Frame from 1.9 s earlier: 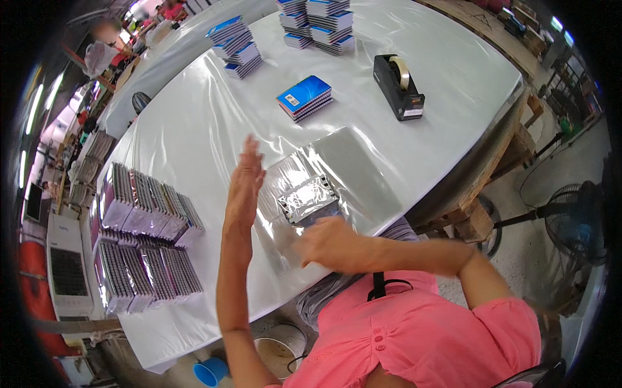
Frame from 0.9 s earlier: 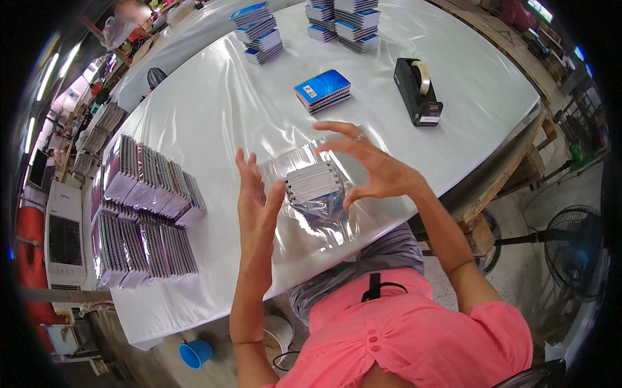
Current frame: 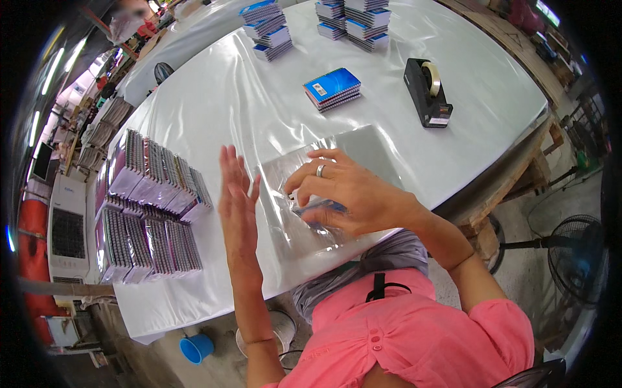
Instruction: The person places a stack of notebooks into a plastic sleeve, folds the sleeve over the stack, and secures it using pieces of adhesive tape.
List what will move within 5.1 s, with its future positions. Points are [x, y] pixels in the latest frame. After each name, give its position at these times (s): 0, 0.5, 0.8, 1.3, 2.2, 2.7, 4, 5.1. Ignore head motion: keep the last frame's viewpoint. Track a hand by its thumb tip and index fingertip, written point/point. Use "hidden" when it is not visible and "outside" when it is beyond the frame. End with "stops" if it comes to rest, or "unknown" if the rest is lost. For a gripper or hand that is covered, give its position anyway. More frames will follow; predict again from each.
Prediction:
plastic-wrapped stack of spiral notebooks: [317, 202] [311, 190] [311, 195] [304, 200] [311, 193] [311, 193] [314, 198] [315, 202]
left hand: [243, 179]/[219, 152] [325, 218]/[280, 171] [309, 219]/[276, 174] [299, 224]/[286, 194] [303, 222]/[302, 191] [304, 216]/[302, 193] [301, 193]/[308, 177] [302, 224]/[311, 182]
right hand: [315, 225]/[301, 204] [325, 215]/[316, 165] [323, 224]/[306, 150] [307, 203]/[287, 184] [330, 210]/[323, 190] [320, 201]/[319, 191] [315, 187]/[305, 176] [334, 210]/[315, 197]

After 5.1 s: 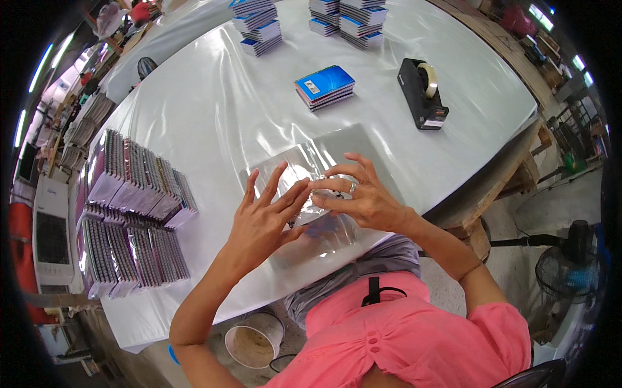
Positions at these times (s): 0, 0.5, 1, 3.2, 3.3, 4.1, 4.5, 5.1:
plastic-wrapped stack of spiral notebooks: [313, 208] [314, 208] [315, 208] [180, 242] [184, 243] [189, 243] stops
clear plastic wrapping sheet: [323, 199] [323, 199] [323, 199] [301, 202] [301, 203] [302, 205] [312, 197] [312, 196]
right hand: [332, 216]/[315, 203] [432, 98]/[435, 102] [444, 130]/[450, 136] [337, 230]/[337, 227] [336, 234]/[336, 232] [338, 224]/[336, 220] [366, 193]/[360, 183] [328, 83]/[344, 80]

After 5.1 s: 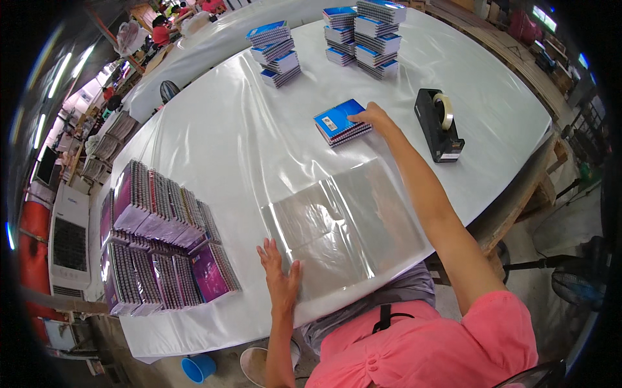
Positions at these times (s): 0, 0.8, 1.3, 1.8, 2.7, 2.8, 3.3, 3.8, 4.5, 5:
stack of blue spiral notebooks: [342, 122] [342, 119] [262, 258] [268, 288] [268, 294] [268, 294] [281, 268] [338, 222] stops
left hand: [297, 261]/[274, 238] [301, 259]/[270, 237] [295, 291]/[220, 249] [293, 299]/[238, 258] [282, 307]/[256, 284] [279, 307]/[256, 288] [273, 281]/[254, 256] [323, 222]/[319, 216] [323, 222]/[321, 217] [342, 257]/[312, 232]
right hand: [350, 114]/[367, 110] [347, 116]/[356, 114] [288, 254]/[260, 230] [296, 298]/[257, 257] [295, 304]/[265, 269] [294, 308]/[264, 272] [291, 278]/[283, 225] [334, 212]/[341, 205] [356, 215]/[356, 209] [366, 249]/[362, 210]

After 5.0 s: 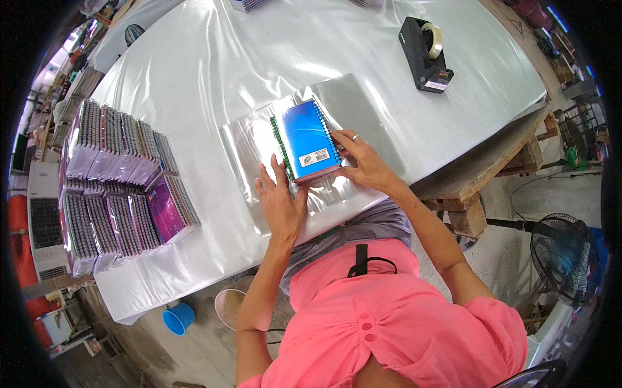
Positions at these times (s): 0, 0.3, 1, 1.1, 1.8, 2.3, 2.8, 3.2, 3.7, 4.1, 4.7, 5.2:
clear plastic wrapping sheet: [306, 153] [306, 153] [306, 153] [306, 153] [309, 151] [309, 152] [306, 154] [297, 153] [296, 151] [298, 151] [293, 158] [293, 153]
right hand: [334, 175]/[330, 131] [337, 167]/[330, 131] [337, 172]/[332, 136] [338, 171]/[333, 135] [378, 138]/[392, 131] [382, 136]/[390, 128] [368, 142]/[371, 137] [317, 183]/[315, 171] [313, 100]/[307, 92] [282, 78]/[284, 75] [336, 170]/[323, 163] [332, 175]/[316, 163]

